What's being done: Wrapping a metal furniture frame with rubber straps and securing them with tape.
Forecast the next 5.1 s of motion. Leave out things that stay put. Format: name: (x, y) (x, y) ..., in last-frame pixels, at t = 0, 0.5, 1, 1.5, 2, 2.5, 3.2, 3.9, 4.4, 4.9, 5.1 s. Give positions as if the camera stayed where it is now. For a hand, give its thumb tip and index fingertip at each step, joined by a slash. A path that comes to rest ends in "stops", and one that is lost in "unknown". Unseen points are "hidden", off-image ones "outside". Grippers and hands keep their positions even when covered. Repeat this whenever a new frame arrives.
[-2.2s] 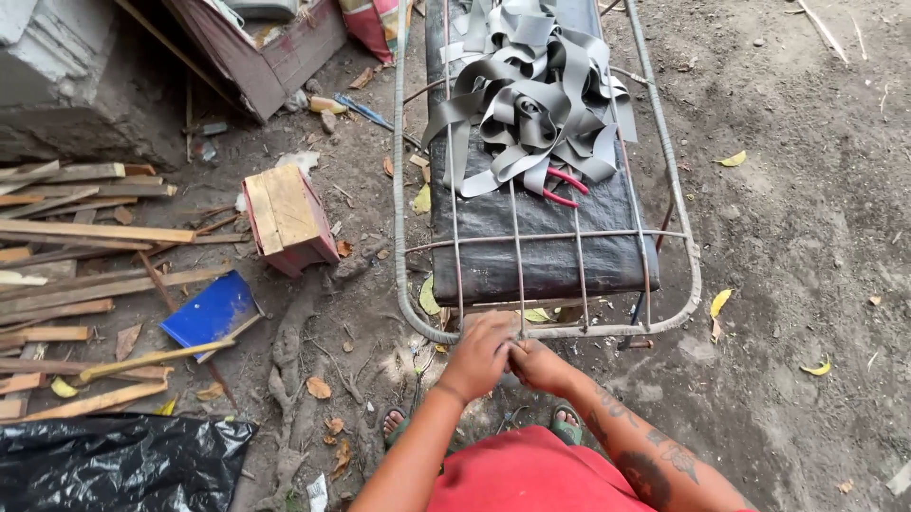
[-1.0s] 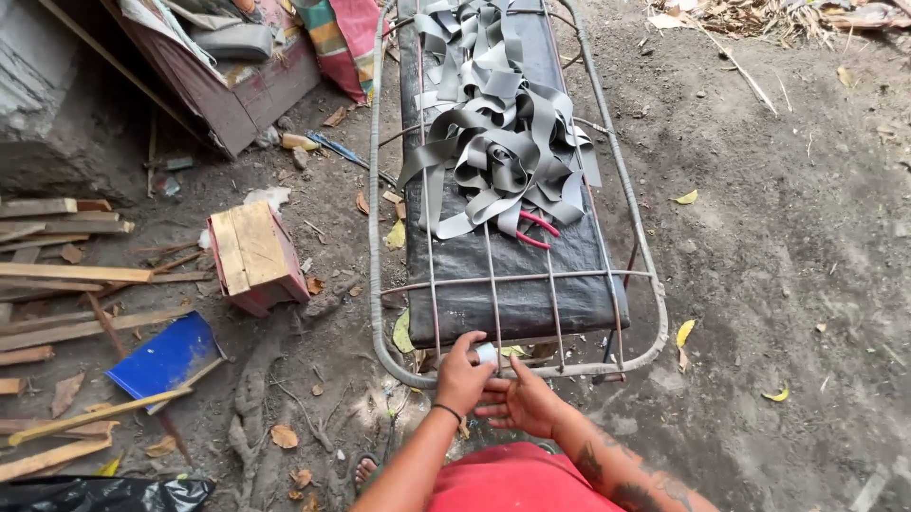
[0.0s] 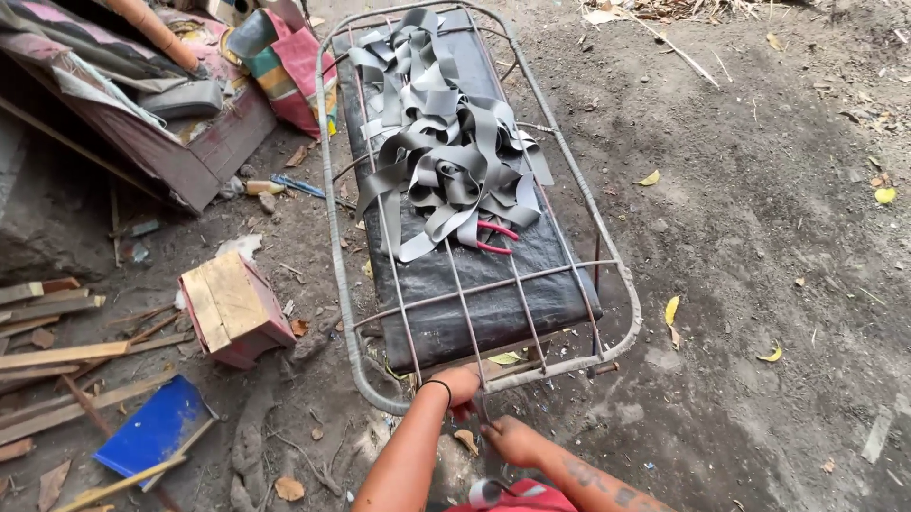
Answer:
gray rubber strap: (485, 427) (474, 363) (482, 399) (487, 413) (497, 411) (493, 392) (486, 365) (497, 382) (503, 420) (467, 431) (471, 418)
left hand: (471, 390)/(477, 408) (482, 366)/(472, 381) (519, 478)/(504, 474) (478, 379)/(470, 378) (472, 380)/(472, 382) (495, 369)/(476, 377) (493, 386)/(482, 388) (493, 391)/(487, 386) (492, 386)/(487, 382) (497, 374)/(478, 385) (490, 372)/(476, 384)
right hand: (478, 425)/(499, 442) (474, 424)/(473, 429) (480, 379)/(459, 386) (487, 407)/(487, 419) (502, 421)/(512, 437) (493, 387)/(497, 384) (493, 358)/(487, 372) (527, 395)/(533, 385) (497, 399)/(492, 412) (485, 399)/(481, 408) (489, 380)/(490, 382)

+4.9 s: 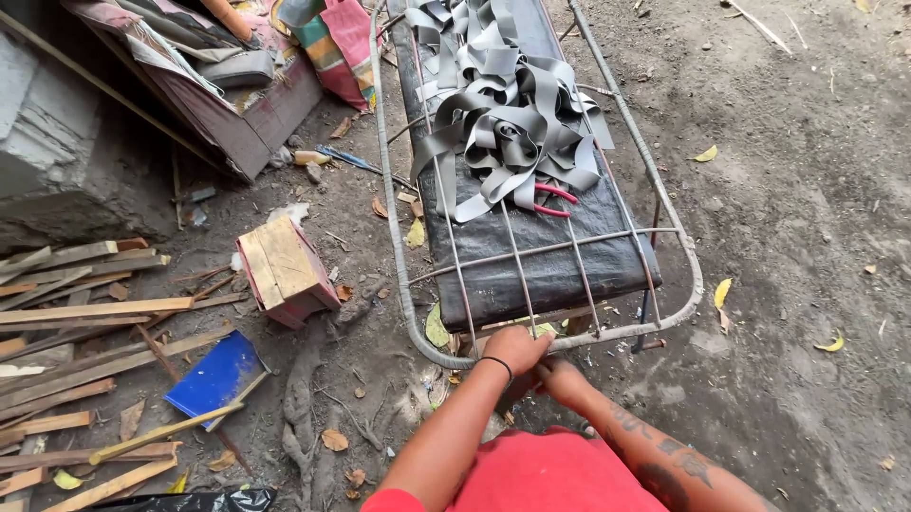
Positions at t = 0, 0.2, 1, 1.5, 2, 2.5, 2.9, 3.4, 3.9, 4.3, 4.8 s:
gray rubber strap: (515, 391) (519, 379) (536, 329) (564, 386) (545, 359) (545, 379) (554, 367) (564, 351) (575, 336) (569, 390) (542, 351)
left hand: (551, 335)/(528, 347) (543, 334)/(526, 347) (539, 342)/(528, 350) (547, 360)/(543, 346) (539, 354)/(538, 343) (540, 351)/(541, 341) (524, 350)/(515, 352) (540, 336)/(528, 345) (544, 353)/(535, 355) (545, 360)/(543, 345) (554, 333)/(529, 345)
right hand: (532, 363)/(527, 372) (535, 346)/(536, 349) (540, 331)/(544, 330) (565, 386)/(589, 409) (543, 355)/(533, 369) (540, 377)/(539, 413) (521, 348)/(527, 355) (552, 350)/(546, 356) (582, 322)/(571, 357) (561, 378)/(576, 407) (530, 364)/(535, 374)

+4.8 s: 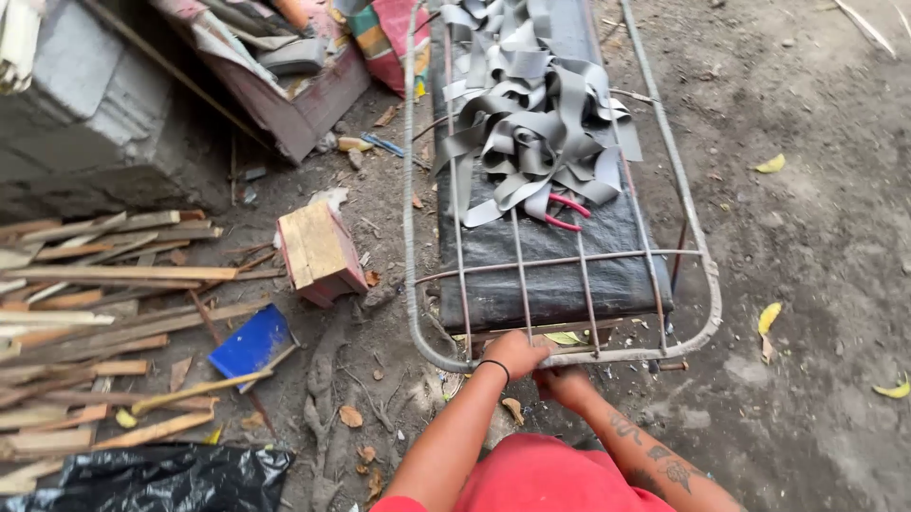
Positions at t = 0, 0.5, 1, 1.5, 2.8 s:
gray rubber strap: (545, 363) (541, 355) (547, 345) (561, 339) (541, 337)
left hand: (553, 349)/(530, 356) (534, 341)/(526, 352) (544, 350)/(539, 357) (556, 362)/(553, 355) (537, 343)/(535, 344)
right hand: (534, 373)/(540, 383) (529, 358)/(535, 367) (556, 367)/(552, 367) (583, 337)/(556, 347) (530, 347)/(530, 330)

